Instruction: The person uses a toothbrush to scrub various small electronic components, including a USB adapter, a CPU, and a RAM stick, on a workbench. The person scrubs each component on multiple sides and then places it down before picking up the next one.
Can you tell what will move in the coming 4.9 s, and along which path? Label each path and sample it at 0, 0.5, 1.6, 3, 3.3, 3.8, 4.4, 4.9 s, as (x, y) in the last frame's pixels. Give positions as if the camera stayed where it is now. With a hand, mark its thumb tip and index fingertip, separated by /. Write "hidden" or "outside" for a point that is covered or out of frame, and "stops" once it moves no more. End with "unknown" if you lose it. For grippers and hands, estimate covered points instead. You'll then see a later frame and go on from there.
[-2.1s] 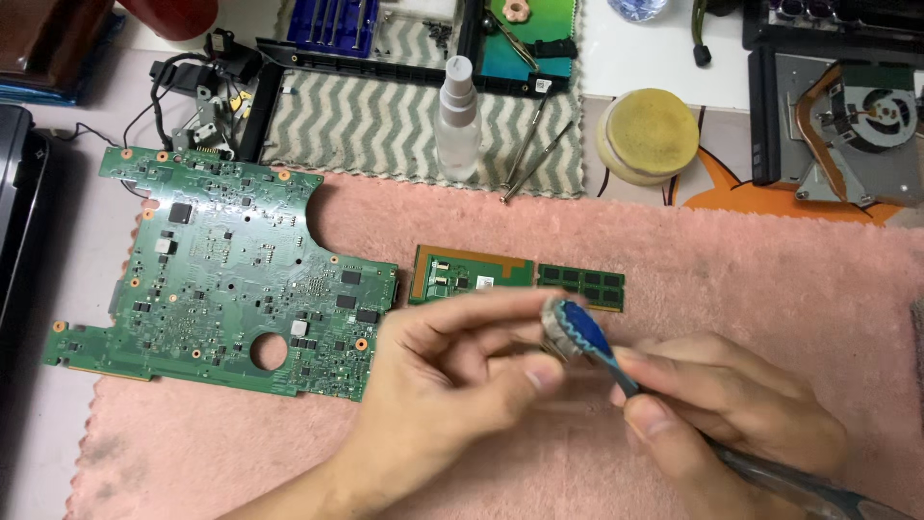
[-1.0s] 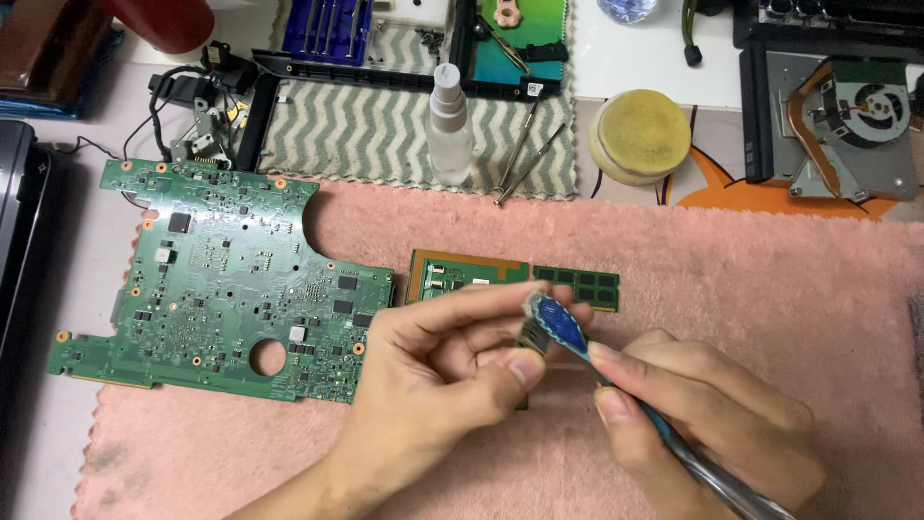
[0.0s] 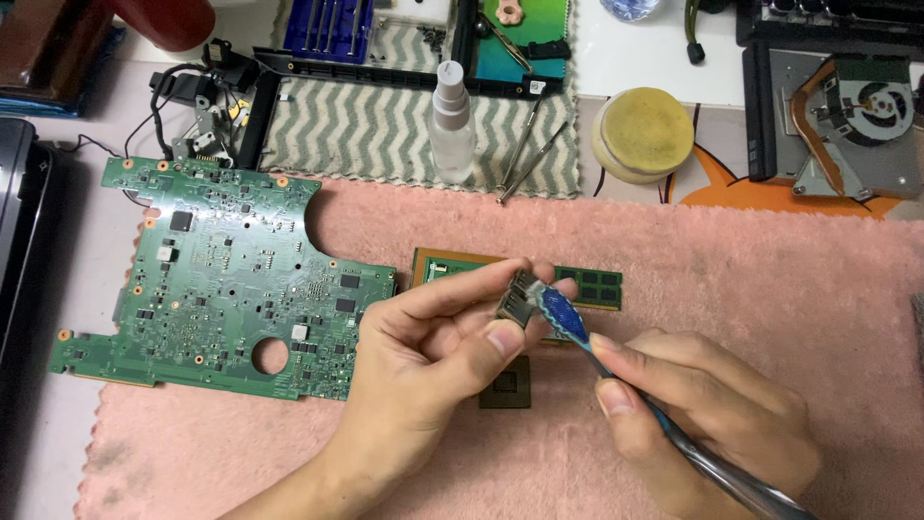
blue and grey toothbrush: (670, 429) (690, 430) (692, 423) (658, 438) (645, 436) (645, 440) (649, 438) (664, 440)
small green USB port board: (518, 302) (545, 317) (563, 318) (560, 319) (554, 335) (546, 314) (533, 315) (542, 317)
left hand: (517, 336)/(528, 268) (541, 354)/(553, 272) (558, 364)/(562, 310) (565, 370)/(557, 285) (565, 378)/(541, 310) (555, 360)/(518, 285) (539, 362)/(512, 287) (534, 357)/(530, 288)
right hand: (607, 380)/(599, 344) (622, 380)/(613, 339) (623, 347)/(618, 313) (603, 383)/(611, 318) (597, 391)/(597, 331) (595, 391)/(587, 336) (600, 391)/(594, 343) (606, 401)/(589, 347)

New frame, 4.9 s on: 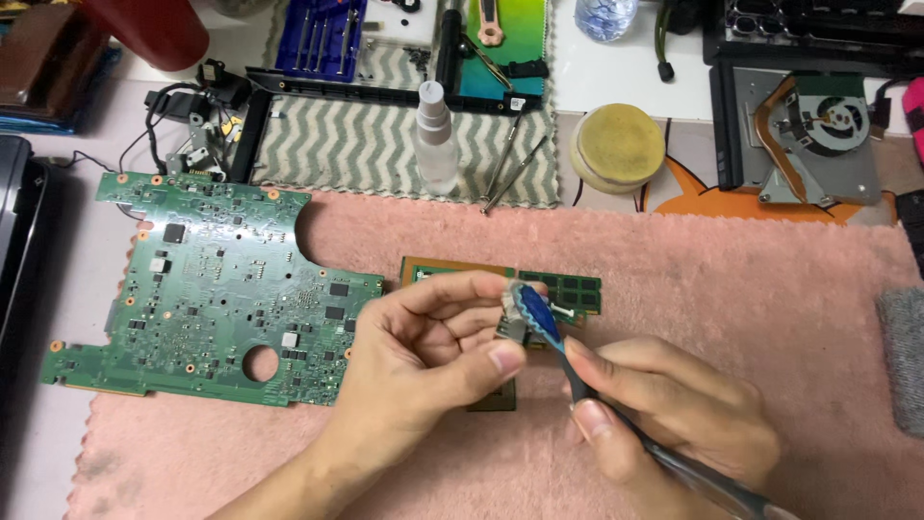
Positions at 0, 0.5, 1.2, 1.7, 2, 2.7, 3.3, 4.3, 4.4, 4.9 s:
blue and grey toothbrush: (638, 435) (643, 436) (628, 436) (619, 445) (626, 434) (641, 411) (631, 423) (720, 378) (731, 375) (773, 346)
small green USB port board: (523, 321) (536, 333) (530, 323) (527, 316) (529, 315) (524, 333) (524, 321) (520, 319) (520, 319) (541, 343)
left hand: (515, 358)/(511, 293) (528, 379)/(513, 301) (542, 382)/(499, 310) (538, 373)/(490, 305) (535, 378)/(493, 303) (532, 380)/(520, 320) (535, 371)/(493, 316) (528, 374)/(499, 305) (526, 372)/(497, 304) (552, 385)/(554, 308)
right hand: (585, 400)/(567, 349) (582, 394)/(567, 350) (578, 401)/(570, 340) (574, 399)/(565, 354) (579, 383)/(572, 344) (589, 357)/(575, 325) (579, 371)/(566, 336) (662, 314)/(659, 251) (668, 312)/(668, 249) (712, 278)/(718, 212)

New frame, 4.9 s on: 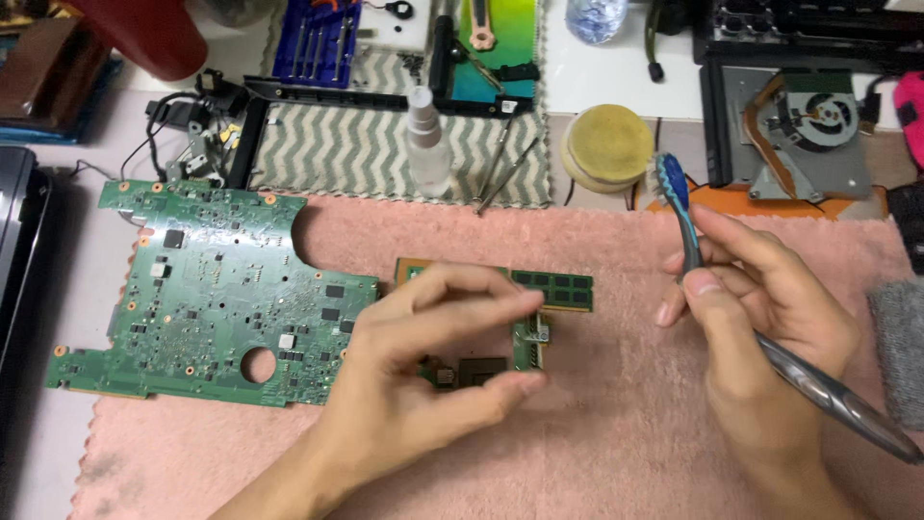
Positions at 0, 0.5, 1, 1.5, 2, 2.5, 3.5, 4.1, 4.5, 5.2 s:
blue and grey toothbrush: (756, 339) (761, 335) (752, 333) (746, 332) (748, 332) (743, 329) (737, 327) stops
small green USB port board: (525, 339) (578, 341) (572, 331) (569, 332) (570, 357) (560, 346) (577, 350) stops
small wireless card with white label: (539, 329) (539, 329) (539, 329) (539, 329) (539, 329) (539, 329) (539, 329) (539, 329) (535, 327) (558, 327)
left hand: (537, 381)/(537, 305) (592, 382)/(600, 274) (585, 365)/(589, 272) (577, 366)/(587, 272) (544, 409)/(624, 312) (585, 402)/(618, 293) (582, 379)/(611, 287) (534, 355)/(562, 280) (522, 346)/(547, 280) (543, 340)/(568, 295)
right hand: (696, 273)/(701, 208) (701, 268)/(697, 210) (692, 272)/(688, 217) (686, 272)/(686, 218) (687, 271)/(684, 217) (684, 269)/(683, 219) (680, 271)/(675, 219) (675, 270)/(672, 218) (674, 271)/(673, 221) (672, 272)/(666, 224)

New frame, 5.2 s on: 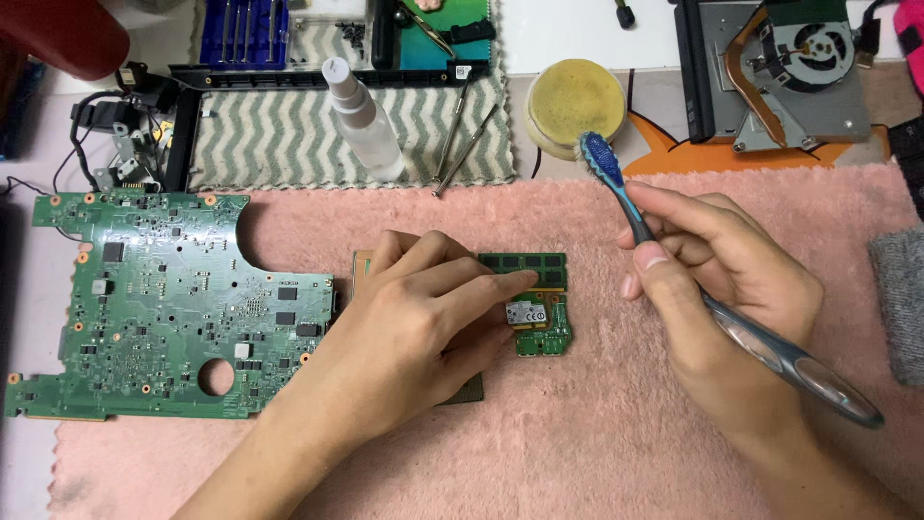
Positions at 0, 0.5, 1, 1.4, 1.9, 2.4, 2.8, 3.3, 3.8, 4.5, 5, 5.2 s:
blue and grey toothbrush: (709, 300) (709, 299) (707, 298) (691, 308) (671, 360) (641, 380) (633, 388) (613, 391) (593, 409) (596, 395) (587, 419) (614, 382)
square CPU chip: (465, 387) (465, 387) (459, 394) (488, 316) (487, 305) (479, 308) (477, 308) (488, 324) (489, 306) (486, 305) (492, 292) (477, 295)
left hand: (510, 327)/(533, 277) (462, 405)/(448, 331) (456, 423)/(469, 386) (475, 343)/(486, 287) (461, 335)/(488, 272) (448, 343)/(481, 270) (455, 350)/(483, 263) (468, 357)/(492, 285) (472, 358)/(489, 277) (475, 338)/(493, 267) (471, 335)/(489, 266) (459, 328)/(489, 259)
right hand: (644, 243)/(635, 189) (645, 243)/(634, 189) (638, 240)/(630, 184) (624, 266)/(629, 217) (598, 313)/(602, 279) (575, 342)/(564, 299) (568, 353)/(557, 307) (546, 354)/(526, 326) (538, 377)/(518, 354) (535, 348)/(514, 333) (522, 379)/(505, 347) (545, 326)/(529, 294)

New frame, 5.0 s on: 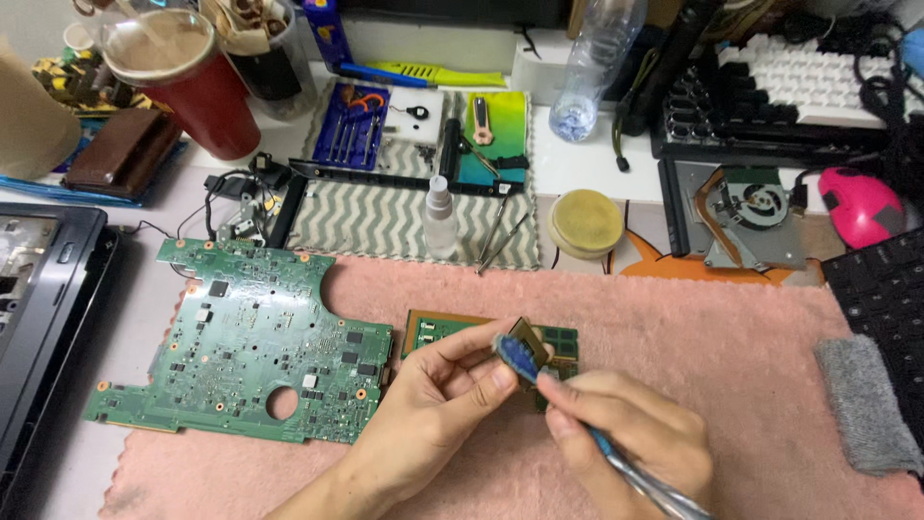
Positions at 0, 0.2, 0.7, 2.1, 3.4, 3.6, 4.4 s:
blue and grey toothbrush: (601, 441) (620, 416) (628, 427) (621, 438) (631, 436) (626, 436) (629, 444)
left hand: (511, 377)/(523, 329) (503, 369)/(524, 323) (508, 377)/(526, 329) (501, 371)/(512, 307) (504, 379)/(520, 321) stops
right hand: (552, 410)/(541, 383) (570, 371)/(559, 347) (574, 379)/(563, 354) (565, 392)/(551, 363) (577, 378)/(563, 351) (576, 381)/(560, 358) (576, 391)/(567, 369)

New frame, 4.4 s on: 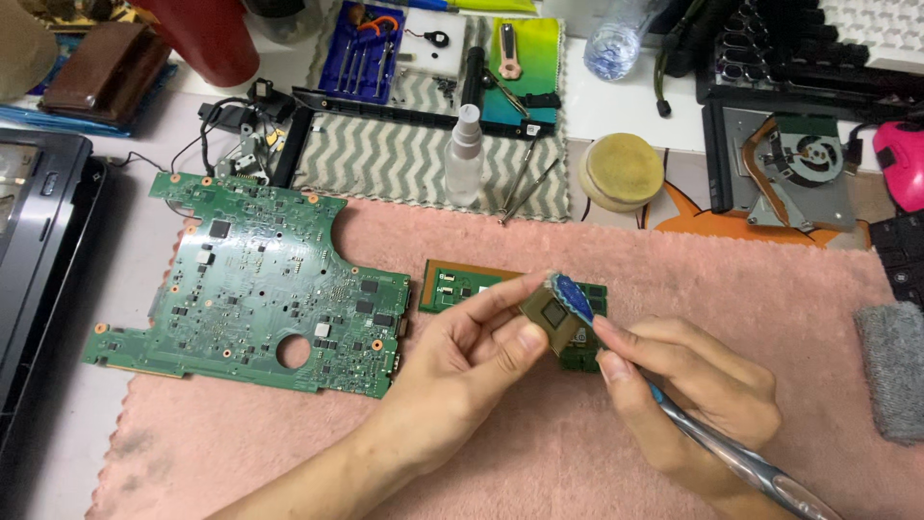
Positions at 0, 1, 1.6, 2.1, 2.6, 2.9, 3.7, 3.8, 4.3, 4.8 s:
blue and grey toothbrush: (670, 409) (672, 408) (687, 406) (680, 439) (688, 394) (691, 394) (702, 407) (704, 420) (702, 406) (683, 406)
square CPU chip: (553, 313) (534, 299) (538, 299) (540, 301) (538, 297) (532, 293) (558, 332) (550, 326) (547, 331) (543, 321)
left hand: (537, 338)/(552, 279) (519, 326)/(538, 269) (524, 321)/(554, 276) (530, 331)/(550, 282) (529, 324)/(552, 278) (518, 315)/(548, 275) (551, 372)/(542, 300) (543, 363)/(534, 297) (540, 363)/(535, 301) (538, 352)/(534, 296)
right hand: (612, 351)/(603, 328) (606, 351)/(598, 328) (618, 343)/(609, 314) (601, 379)/(590, 355) (615, 334)/(600, 309) (619, 333)/(610, 309) (628, 352)/(613, 313) (629, 370)/(612, 337) (628, 345)/(617, 309) (614, 361)/(602, 305)

